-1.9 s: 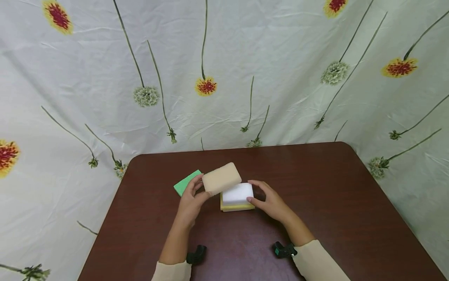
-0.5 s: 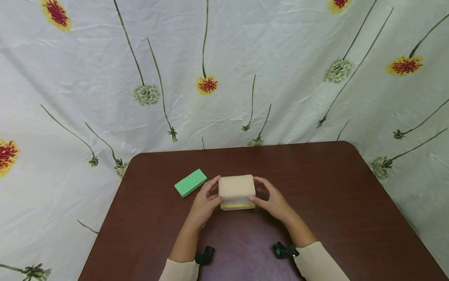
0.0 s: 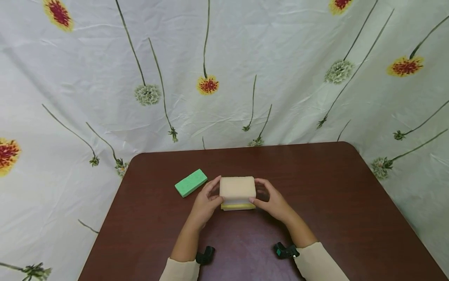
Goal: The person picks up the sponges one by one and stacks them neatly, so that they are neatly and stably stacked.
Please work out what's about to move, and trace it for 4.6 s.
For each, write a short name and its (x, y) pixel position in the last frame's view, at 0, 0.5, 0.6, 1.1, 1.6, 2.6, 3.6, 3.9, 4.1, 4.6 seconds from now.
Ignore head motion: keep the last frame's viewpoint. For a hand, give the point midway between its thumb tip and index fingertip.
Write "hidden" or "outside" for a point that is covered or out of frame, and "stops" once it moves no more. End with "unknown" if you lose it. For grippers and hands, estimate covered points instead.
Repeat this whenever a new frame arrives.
left hand: (215, 186) (214, 187) (214, 187) (214, 188) (208, 183) (181, 179) (169, 186) (170, 188) stops

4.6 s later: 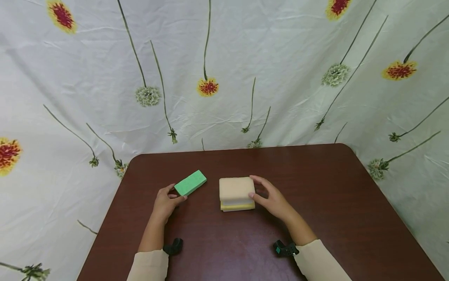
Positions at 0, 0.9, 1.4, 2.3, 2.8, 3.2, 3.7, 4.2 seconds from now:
green sponge: (191, 184) (190, 184) (190, 183) (196, 180) (200, 178) (205, 176) (213, 176) (224, 181)
left hand: (172, 189) (171, 189) (171, 188) (176, 185) (178, 183) (183, 180) (190, 180) (200, 183)

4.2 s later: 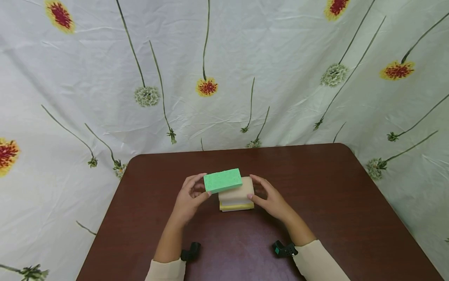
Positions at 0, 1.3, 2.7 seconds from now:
green sponge: (223, 181) (236, 185) (235, 184)
left hand: (200, 183) (213, 184) (212, 184)

